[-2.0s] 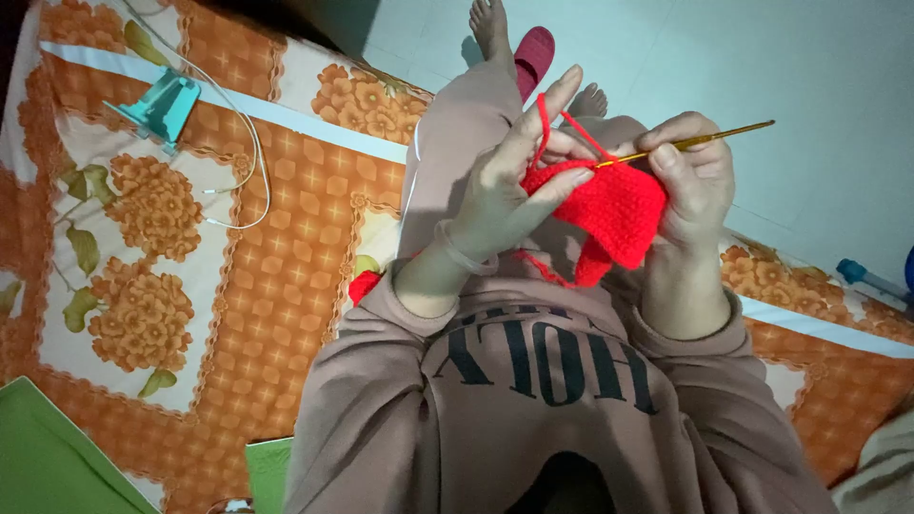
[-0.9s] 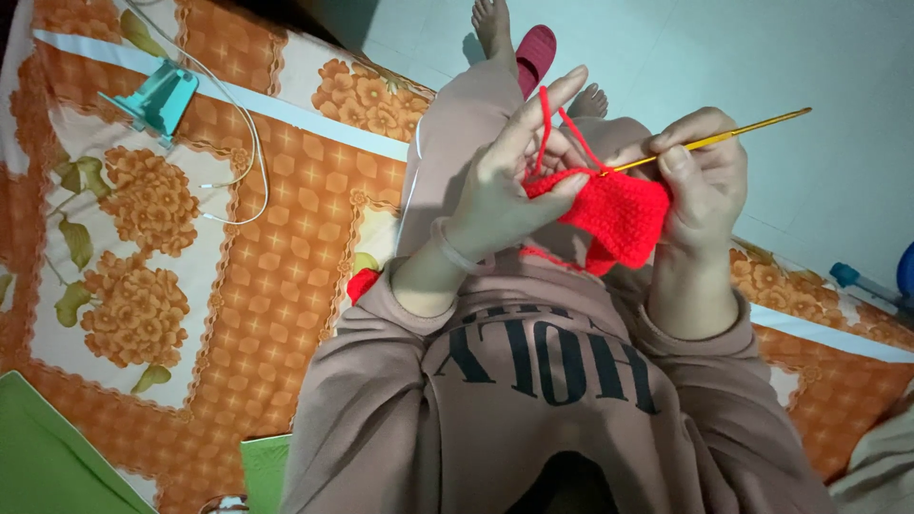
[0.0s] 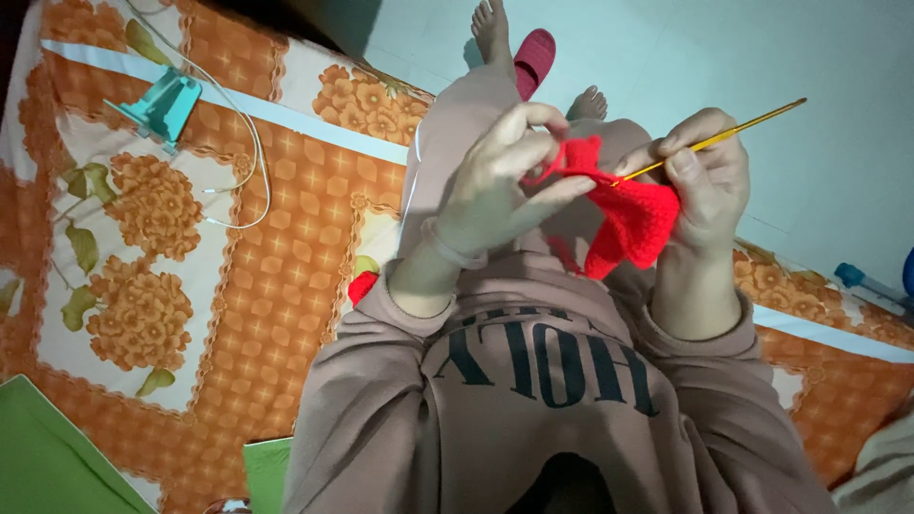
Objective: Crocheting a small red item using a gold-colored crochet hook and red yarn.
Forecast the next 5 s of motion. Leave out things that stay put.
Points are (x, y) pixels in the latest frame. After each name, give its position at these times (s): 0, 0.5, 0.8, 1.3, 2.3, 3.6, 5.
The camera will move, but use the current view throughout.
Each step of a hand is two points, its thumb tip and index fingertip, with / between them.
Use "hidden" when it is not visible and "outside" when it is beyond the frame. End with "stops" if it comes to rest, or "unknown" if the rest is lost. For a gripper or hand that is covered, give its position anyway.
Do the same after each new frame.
gold crochet hook: (707, 141) (696, 142) (688, 153) (718, 154) (643, 209) (660, 176) (684, 214)
red crocheted piece: (623, 211) (613, 218) (608, 220) (606, 219) (581, 203) (587, 207) (571, 216)
left hand: (585, 180)/(537, 184) (595, 185)/(608, 119) (591, 186)/(599, 117) (578, 182)/(595, 120) (586, 173)/(559, 87) (575, 170)/(581, 106) (576, 184)/(583, 118)
right hand: (679, 151)/(668, 150) (668, 149)/(662, 146) (660, 160)/(654, 157) (671, 156)/(664, 151) (620, 179)/(611, 168) (630, 164)/(627, 155) (632, 184)/(624, 190)

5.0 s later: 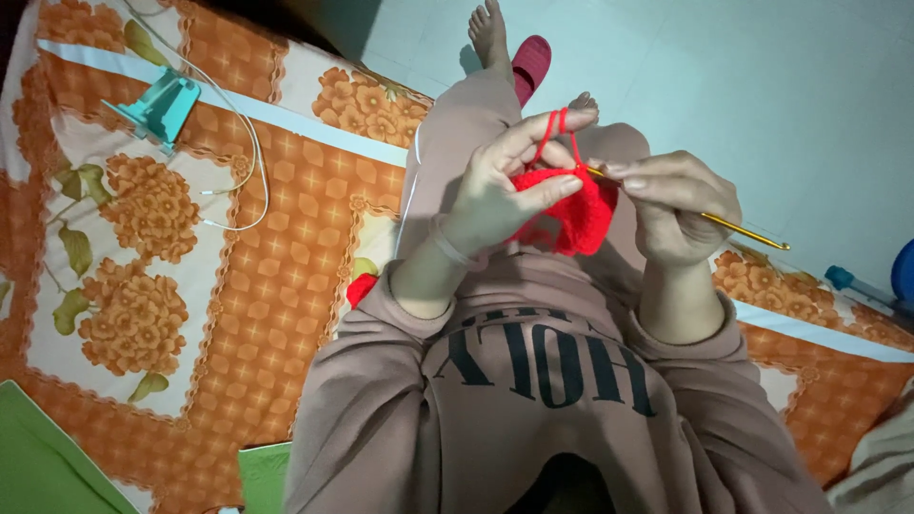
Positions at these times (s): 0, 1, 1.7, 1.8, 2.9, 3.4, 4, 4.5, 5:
gold crochet hook: (685, 208) (715, 195) (653, 175) (655, 175) (688, 140) (710, 148) (659, 124) (702, 148) (673, 206)
red crocheted piece: (574, 211) (557, 220) (577, 207) (579, 208) (589, 209) (590, 202) (594, 211) (585, 199) (575, 192)
left hand: (579, 180)/(586, 115) (575, 190)/(614, 141) (581, 154)/(608, 115) (579, 147)/(607, 115) (573, 170)/(592, 126) (563, 167)/(581, 124) (568, 164)/(586, 119) (568, 158)/(582, 110) (575, 156)/(591, 110)
right hand: (635, 180)/(626, 185) (653, 193)/(638, 192) (620, 172)/(612, 163) (614, 170)/(607, 163) (640, 147)/(631, 145) (639, 156)/(624, 150) (636, 135)/(627, 134) (631, 139)/(620, 140) (597, 163)/(583, 160)

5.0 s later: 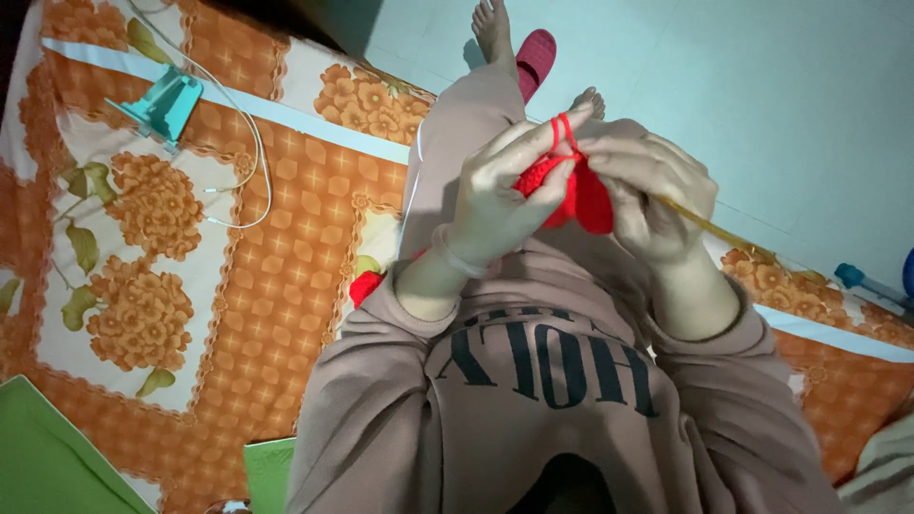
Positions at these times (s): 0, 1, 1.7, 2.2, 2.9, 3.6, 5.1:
gold crochet hook: (677, 208) (687, 197) (701, 191) (666, 172) (691, 153) (692, 169) (667, 160)
red crocheted piece: (577, 194) (570, 203) (578, 211) (581, 208) (597, 211) (599, 202) (594, 215)
left hand: (577, 158)/(592, 111) (560, 151)/(580, 103) (579, 164)/(590, 115) (593, 167)/(600, 121) (551, 176)/(575, 174) (609, 166)/(610, 122) (528, 139)/(571, 146)
right hand: (599, 164)/(585, 161) (639, 177)/(620, 171) (643, 169)/(626, 171) (629, 167)/(620, 159) (673, 151)/(653, 150) (654, 161)/(646, 150) (657, 158)/(644, 151)

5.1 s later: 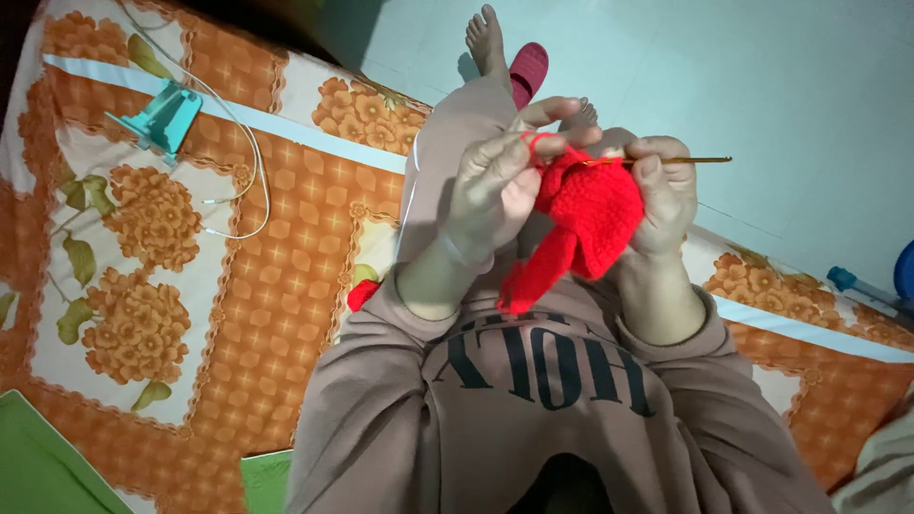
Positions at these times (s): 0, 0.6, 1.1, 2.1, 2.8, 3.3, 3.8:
gold crochet hook: (657, 161) (661, 180) (657, 172) (652, 188) (690, 205) (689, 232) (680, 205)
red crocheted piece: (588, 217) (582, 203) (578, 202) (568, 202) (557, 222) (547, 225) (571, 198)
left hand: (523, 143)/(564, 148) (594, 173)/(585, 116) (590, 165)/(577, 108) (567, 168)/(543, 102) (568, 180)/(585, 117) (569, 191)/(596, 136) (586, 174)/(586, 103)
right hand: (648, 160)/(635, 153) (624, 171)/(619, 164) (628, 165)/(620, 153) (613, 176)/(607, 174) (630, 190)/(628, 185) (631, 200)/(623, 205) (634, 185)/(628, 188)

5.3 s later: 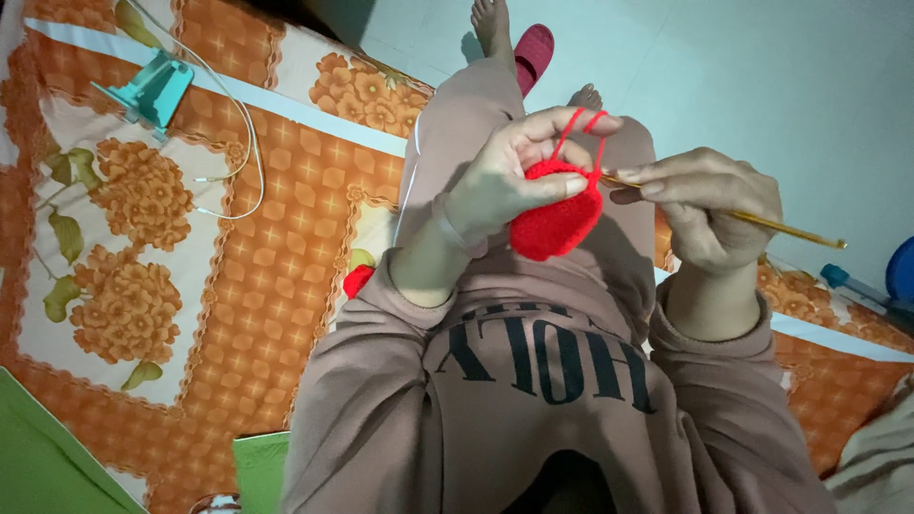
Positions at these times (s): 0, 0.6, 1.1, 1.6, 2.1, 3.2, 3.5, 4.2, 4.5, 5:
gold crochet hook: (721, 210) (676, 157) (667, 155) (678, 150) (679, 150) (688, 149) (695, 145) (721, 144) (719, 148) (730, 161)
red crocheted piece: (557, 214) (575, 175) (593, 216) (595, 199) (596, 198) (593, 198) (589, 201) (591, 195) stops
left hand: (583, 182)/(607, 124) (603, 167)/(616, 114) (569, 140)/(592, 145) (603, 170)/(609, 91) (591, 151)/(583, 63) (587, 168)/(605, 93) (584, 163)/(604, 92) (580, 155)/(598, 95) (582, 159)/(599, 98) (580, 156)/(604, 104)
right hand: (663, 195)/(646, 188) (655, 159)/(642, 158) (639, 162)/(627, 155) (654, 149)/(643, 140) (655, 151)/(640, 143) (661, 152)/(647, 146) (663, 151)/(644, 149) (680, 145)/(661, 145) (675, 149)/(658, 146) (669, 159)/(649, 154)

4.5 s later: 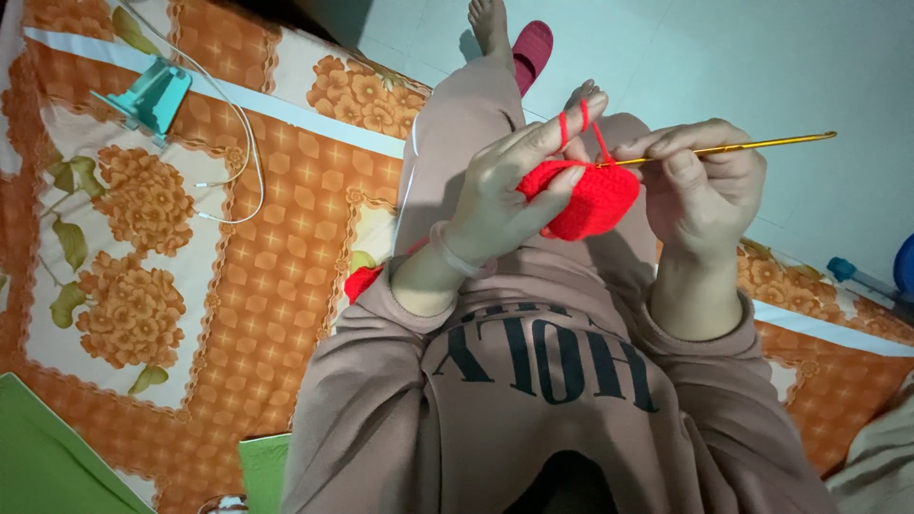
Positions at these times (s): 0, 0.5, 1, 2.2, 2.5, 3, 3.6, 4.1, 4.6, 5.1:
gold crochet hook: (715, 150) (726, 163) (725, 152) (653, 200) (653, 208) (652, 198) (667, 218) (673, 166) (666, 177) (649, 137)
red crocheted piece: (586, 200) (590, 200) (589, 200) (579, 177) (574, 171) (576, 198) (572, 191) (585, 201) (607, 187) (586, 191)
left hand: (576, 164)/(591, 103) (574, 160)/(596, 109) (576, 166)/(584, 113) (569, 148)/(582, 116) (572, 140)/(553, 88) (580, 152)/(569, 66) (545, 134)/(562, 87) (577, 154)/(575, 81) (595, 172)/(600, 144) (593, 143)/(578, 88)
right hand: (671, 151)/(654, 148) (665, 161)/(645, 156) (674, 153)/(656, 150) (594, 163)/(584, 159) (621, 166)/(610, 147) (626, 177)/(612, 164) (634, 190)/(618, 189) (646, 164)/(635, 156) (623, 149)/(627, 139) (646, 134)/(633, 114)

